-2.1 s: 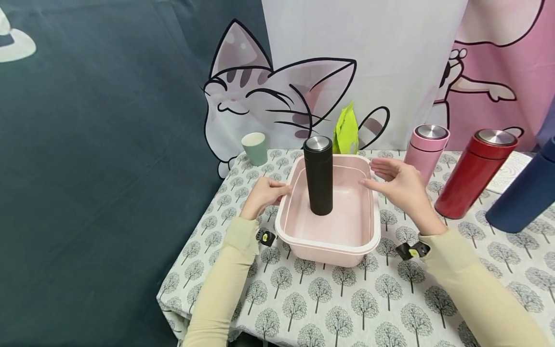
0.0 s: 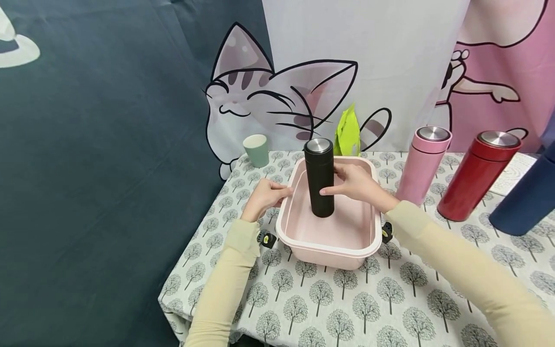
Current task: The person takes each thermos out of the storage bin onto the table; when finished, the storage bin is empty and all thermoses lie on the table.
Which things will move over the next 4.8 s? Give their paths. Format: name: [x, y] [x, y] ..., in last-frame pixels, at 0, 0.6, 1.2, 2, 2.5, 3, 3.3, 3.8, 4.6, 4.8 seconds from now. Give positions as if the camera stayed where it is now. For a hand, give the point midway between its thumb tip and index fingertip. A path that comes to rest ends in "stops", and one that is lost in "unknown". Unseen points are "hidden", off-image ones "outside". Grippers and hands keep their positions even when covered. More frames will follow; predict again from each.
black thermos: [320, 178] [320, 179] [324, 176] [332, 170] [342, 166] [356, 160] [368, 157] [388, 153] [420, 145] [429, 143]
right hand: [322, 178] [320, 177] [323, 175] [333, 171] [342, 169] [356, 167] [366, 164] [385, 164] [417, 158] [425, 156]

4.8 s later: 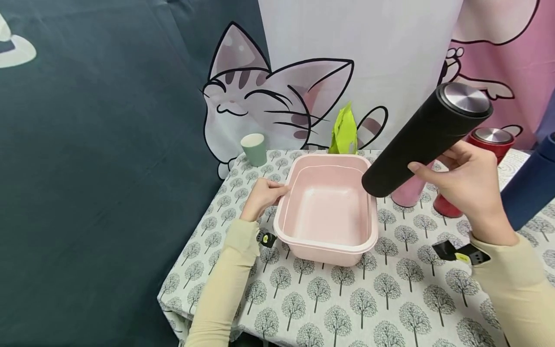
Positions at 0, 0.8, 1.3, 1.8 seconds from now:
black thermos: [423, 141] [459, 143] [476, 149] [485, 159]
right hand: [420, 153] [455, 153] [473, 158] [485, 165]

